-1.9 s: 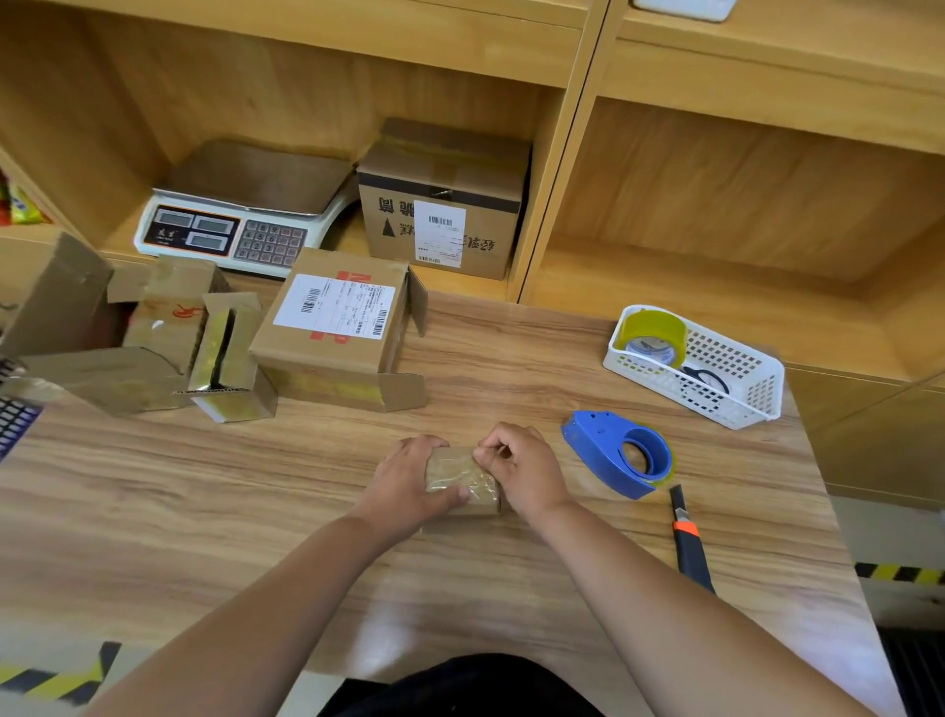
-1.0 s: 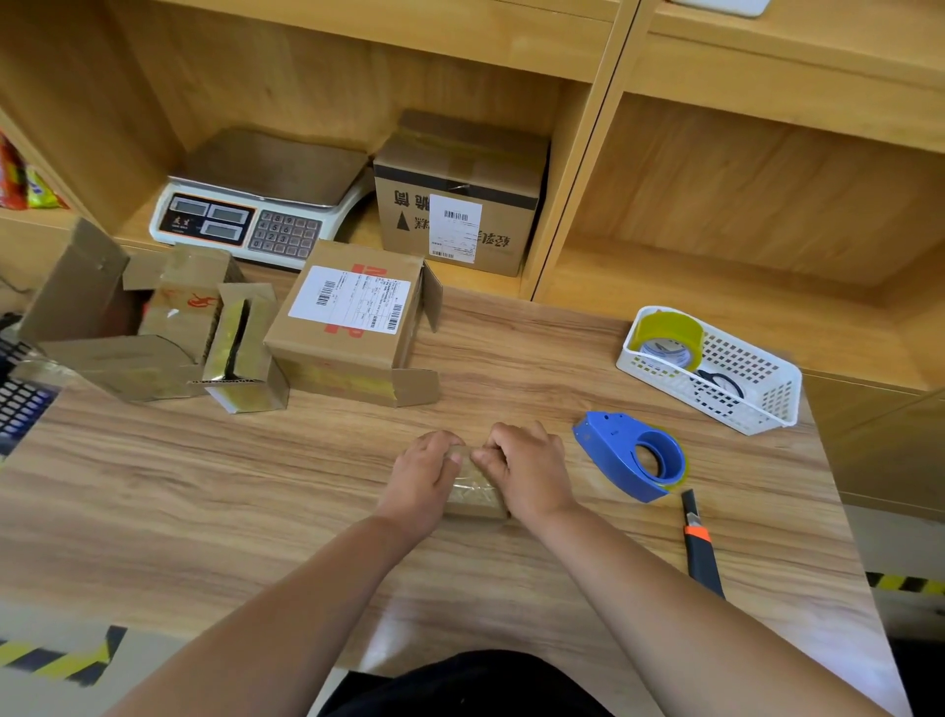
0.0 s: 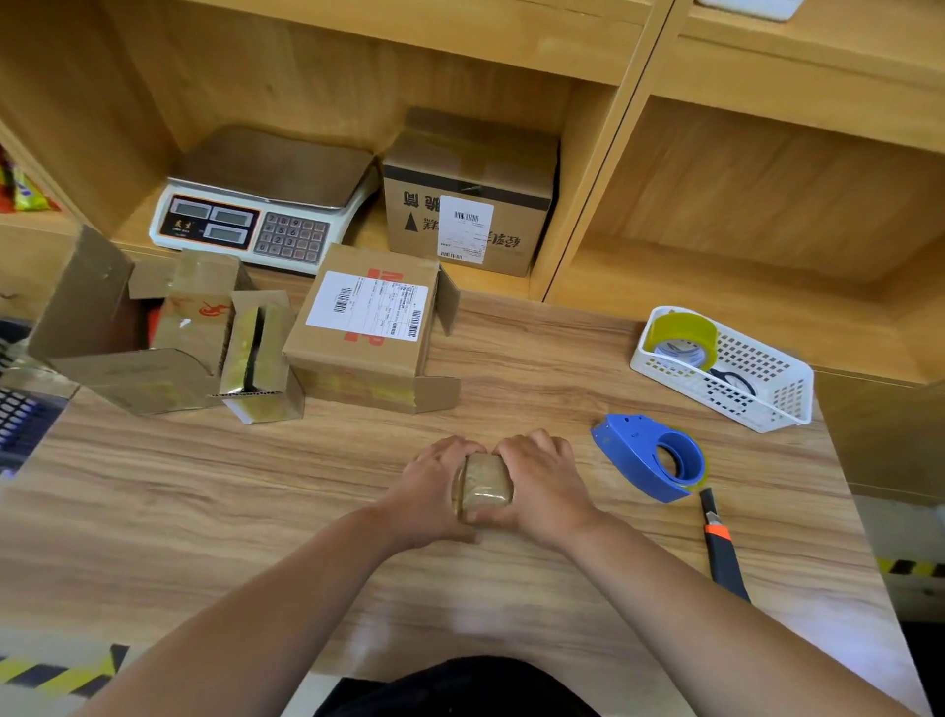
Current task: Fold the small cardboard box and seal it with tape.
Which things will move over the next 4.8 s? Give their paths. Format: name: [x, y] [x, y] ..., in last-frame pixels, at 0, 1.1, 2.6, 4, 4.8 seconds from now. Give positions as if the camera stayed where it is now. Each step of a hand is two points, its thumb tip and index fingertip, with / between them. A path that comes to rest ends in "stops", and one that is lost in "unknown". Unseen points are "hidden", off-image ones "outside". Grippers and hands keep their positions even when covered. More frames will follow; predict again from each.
small taped cardboard box with white label: [483, 486] [450, 484] [403, 485] [420, 488] [414, 486]
left hand: [483, 537]/[484, 444] [422, 537]/[410, 440] [379, 451]/[399, 449] [382, 451]/[396, 454] [384, 496]/[384, 463]
right hand: [464, 511]/[494, 468] [531, 449]/[511, 468] [410, 453]/[433, 447] [459, 458]/[474, 446] [396, 500]/[475, 440]

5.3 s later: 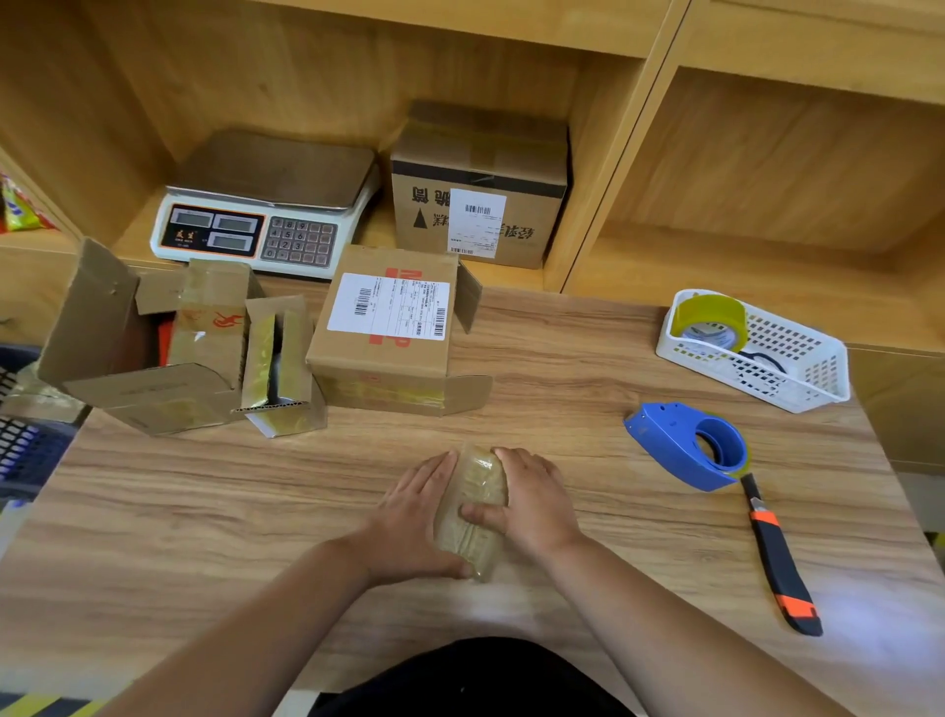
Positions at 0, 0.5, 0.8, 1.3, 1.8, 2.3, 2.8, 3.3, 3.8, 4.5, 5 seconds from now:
small taped cardboard box with white label: [471, 512] [472, 510] [474, 517] [470, 519] [473, 517] [488, 480] [485, 500] [483, 500] [483, 506] stops
left hand: [474, 569]/[449, 444] [471, 563]/[442, 453] [478, 573]/[444, 462] [469, 560]/[440, 465] [468, 556]/[445, 468] [500, 507]/[456, 444] [496, 536]/[462, 426] [495, 514]/[484, 453] [473, 445]/[473, 468] [467, 439]/[476, 456] [484, 509]/[486, 448]
right hand: [454, 503]/[490, 445] [481, 467]/[489, 445] [478, 485]/[496, 448] [475, 449]/[489, 468] [506, 463]/[513, 470] [496, 483]/[515, 453] [479, 533]/[508, 428] [483, 507]/[493, 456] [485, 484]/[495, 461] [474, 471]/[505, 465] [488, 449]/[521, 472]

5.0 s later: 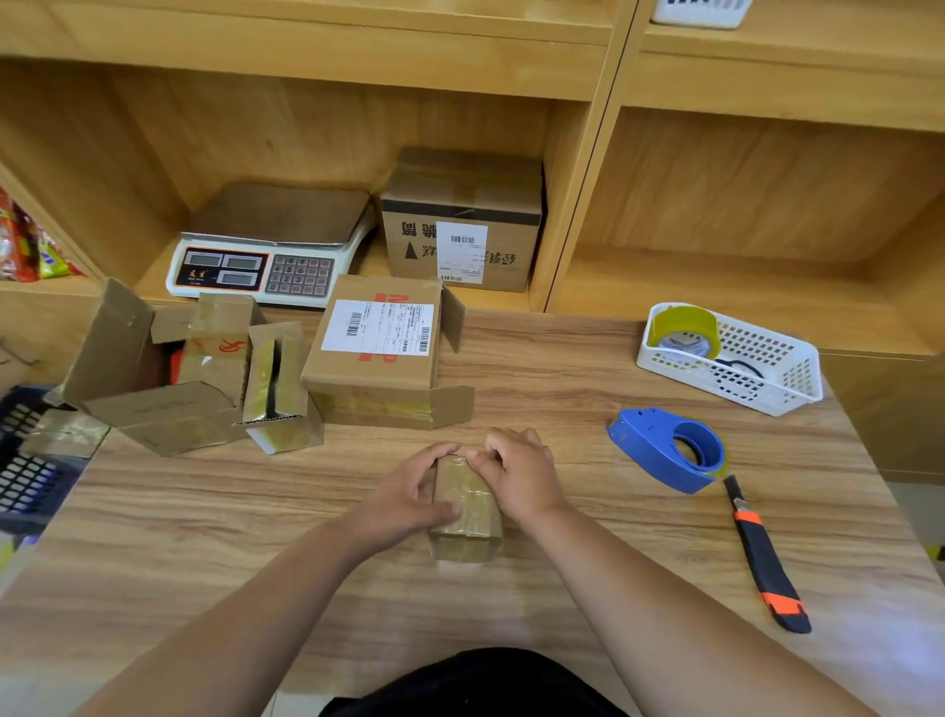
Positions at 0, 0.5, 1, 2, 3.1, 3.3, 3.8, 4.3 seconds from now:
small taped cardboard box with white label: [467, 506] [465, 506] [464, 504] [471, 508] [475, 489] [479, 487] [480, 484] [472, 483]
left hand: [462, 505]/[464, 449] [460, 502]/[463, 459] [462, 496]/[464, 460] [462, 452]/[451, 470] [470, 527]/[462, 464] [464, 523]/[457, 470] [463, 518]/[462, 463] [455, 521]/[462, 469]
right hand: [465, 450]/[495, 469] [470, 498]/[482, 466] [475, 471]/[479, 464] [500, 448]/[498, 467] [468, 516]/[508, 481] [458, 513]/[526, 433] [488, 471]/[510, 454] [450, 500]/[501, 439]

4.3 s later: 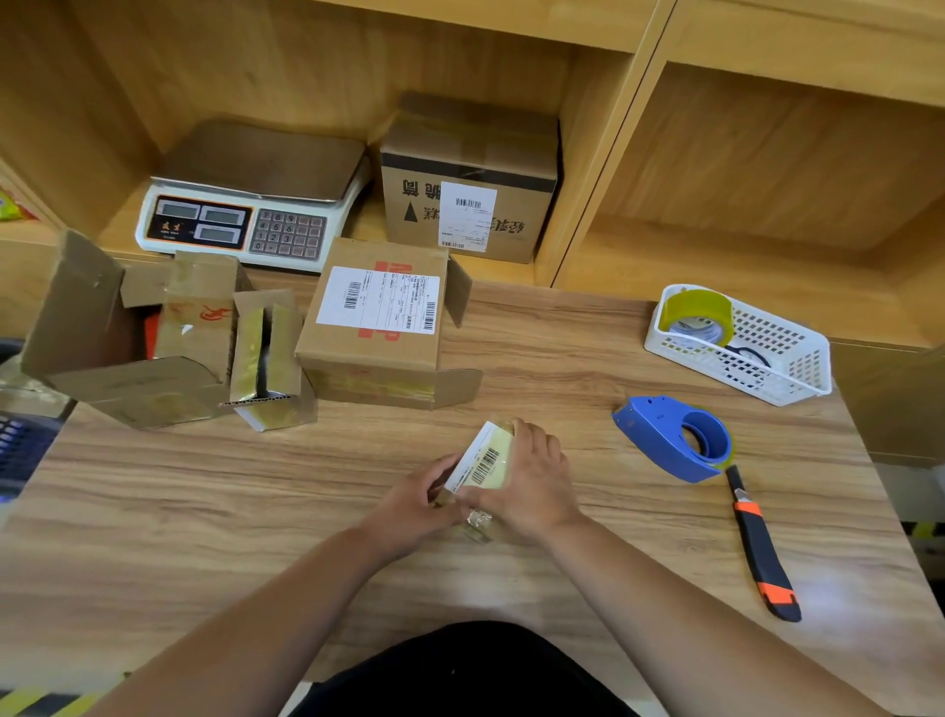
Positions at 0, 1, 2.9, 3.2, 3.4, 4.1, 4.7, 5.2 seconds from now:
left hand: [463, 513]/[470, 459] [469, 513]/[480, 457] [450, 467]/[430, 432] [449, 460]/[437, 436] [491, 466]/[435, 437] [432, 448]/[435, 435] [434, 451]/[429, 439] [442, 467]/[434, 459]
right hand: [458, 492]/[510, 426] [461, 470]/[511, 427] [528, 471]/[526, 454] [524, 465]/[538, 447] [493, 466]/[526, 464] [536, 463]/[526, 460] [510, 474]/[529, 471] [519, 477]/[536, 485]

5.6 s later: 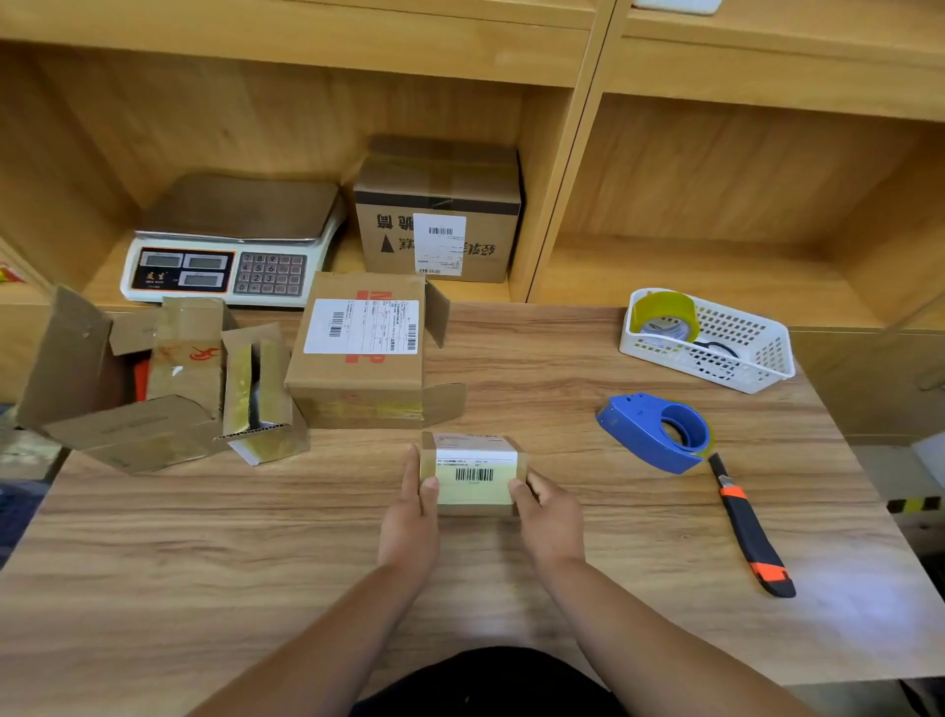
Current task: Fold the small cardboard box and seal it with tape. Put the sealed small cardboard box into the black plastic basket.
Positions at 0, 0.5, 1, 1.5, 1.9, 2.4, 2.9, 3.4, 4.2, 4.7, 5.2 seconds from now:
small taped cardboard box with white label: [474, 473] [474, 472] [474, 467] [441, 549] outside outside outside outside outside outside [65, 460]
left hand: [429, 475]/[410, 440] [446, 472]/[422, 448] [439, 466]/[435, 448] [407, 596]/[411, 559] outside outside outside outside outside outside [49, 478]/[50, 449]
right hand: [514, 479]/[506, 478] [540, 471]/[533, 459] [515, 459]/[506, 458] [483, 517]/[491, 545] [327, 668]/[335, 704] outside outside outside outside outside [72, 477]/[85, 467]

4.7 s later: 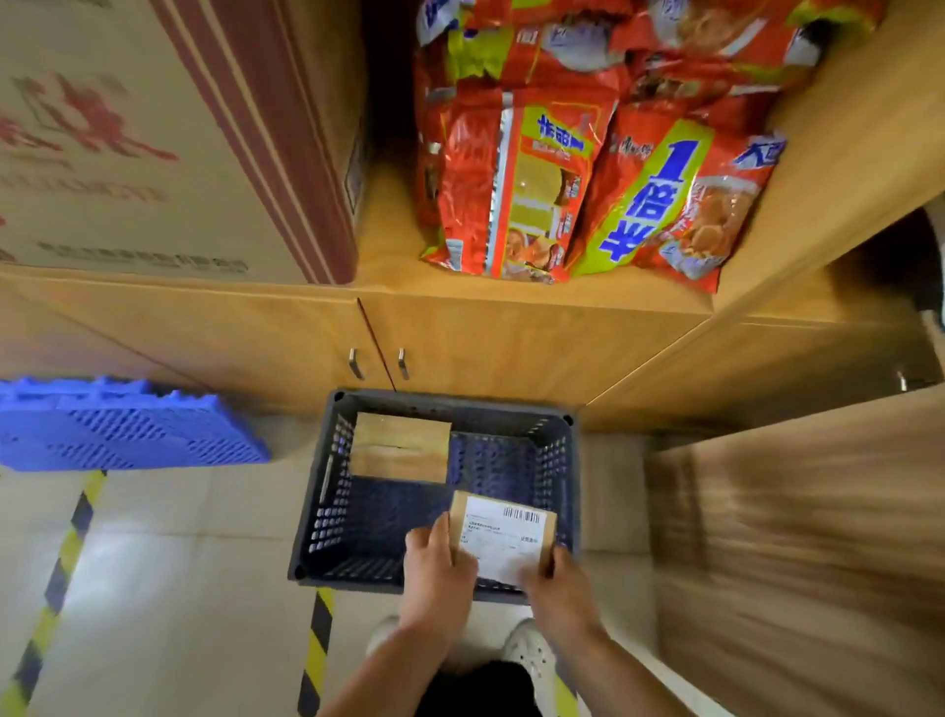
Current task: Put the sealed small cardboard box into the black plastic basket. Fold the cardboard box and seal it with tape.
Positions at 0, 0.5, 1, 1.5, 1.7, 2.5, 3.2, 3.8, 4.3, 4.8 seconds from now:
small taped cardboard box with white label: [501, 540] [487, 465] [479, 448] [477, 449] [477, 449] [477, 449] [477, 449] hidden hidden hidden
left hand: [457, 551]/[449, 511] [483, 489]/[468, 450] [479, 477]/[462, 443] [476, 493]/[474, 460] [478, 491]/[475, 465] [796, 517]/[816, 520] outside unknown
right hand: [525, 571]/[527, 560] [498, 486]/[502, 472] [490, 462]/[494, 451] [498, 475]/[495, 456] [505, 487]/[503, 462] [839, 548]/[802, 530] outside unknown

